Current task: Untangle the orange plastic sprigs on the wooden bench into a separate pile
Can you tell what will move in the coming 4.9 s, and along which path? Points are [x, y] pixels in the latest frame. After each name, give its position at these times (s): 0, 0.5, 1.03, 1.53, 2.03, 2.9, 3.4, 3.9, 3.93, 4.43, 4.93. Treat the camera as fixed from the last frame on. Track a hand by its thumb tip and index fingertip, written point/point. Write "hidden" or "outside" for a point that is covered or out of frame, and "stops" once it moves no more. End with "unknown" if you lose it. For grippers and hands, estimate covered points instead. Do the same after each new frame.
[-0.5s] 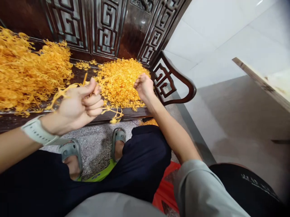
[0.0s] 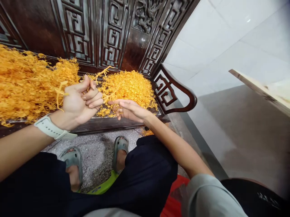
orange plastic sprig: [84, 84] [78, 88] [69, 91] [79, 104] [87, 104] [167, 110] hidden hidden hidden hidden hidden
left hand: [94, 74]/[90, 87] [90, 81]/[91, 88] [87, 86]/[87, 95] [107, 101]/[102, 108] [113, 107]/[103, 108] [112, 95]/[120, 97] unknown
right hand: [117, 106]/[110, 105] [117, 105]/[126, 110] [132, 118]/[133, 119] [138, 96]/[138, 97] [126, 97]/[122, 101] [188, 126]/[181, 126] unknown

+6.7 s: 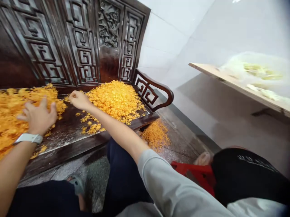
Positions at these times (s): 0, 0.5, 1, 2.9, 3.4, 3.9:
orange plastic sprig: hidden hidden [67, 102] [130, 85] [132, 82] [144, 84]
left hand: [55, 106]/[45, 94] [65, 110]/[55, 93] [69, 121]/[57, 99] unknown
right hand: [65, 101]/[68, 102] [55, 108]/[60, 105] [67, 94]/[70, 98] [133, 86]/[135, 86] [133, 77]/[134, 77] [147, 71]/[141, 77]

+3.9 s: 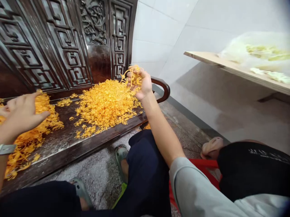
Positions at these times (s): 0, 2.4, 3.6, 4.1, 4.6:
orange plastic sprig: [133, 78] [73, 135] [77, 147] [81, 146] hidden
left hand: [58, 106]/[50, 94] [78, 119]/[74, 128] [76, 122]/[73, 133] [77, 120]/[75, 129] unknown
right hand: [133, 63]/[129, 72] [116, 82]/[119, 89] unknown

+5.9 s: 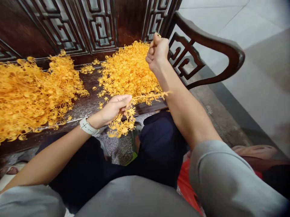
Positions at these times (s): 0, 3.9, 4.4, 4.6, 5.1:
orange plastic sprig: [129, 112] [86, 62] [88, 59] [95, 64] [74, 53]
left hand: [134, 93]/[125, 104] [82, 64]/[95, 79] [86, 58]/[95, 77] [82, 50]/[96, 77] [65, 43]/[80, 64]
right hand: [146, 34]/[147, 49] [136, 42]/[134, 56] [105, 52]/[114, 71] [109, 49]/[107, 74] [105, 51]/[97, 74]

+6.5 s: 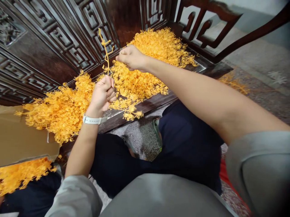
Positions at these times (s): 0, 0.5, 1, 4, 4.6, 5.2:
orange plastic sprig: [111, 81] [121, 79] [97, 87] [45, 119] [72, 91] [88, 63]
left hand: [112, 73]/[112, 86] [123, 72]/[119, 85] [96, 83]/[98, 96] [41, 115]/[42, 124] [74, 89]/[75, 96] [92, 62]/[87, 64]
right hand: [115, 57]/[126, 59] [115, 45]/[126, 48] [146, 42]/[152, 43] [125, 167]/[127, 165] [139, 77]/[139, 77] [122, 52]/[129, 60]

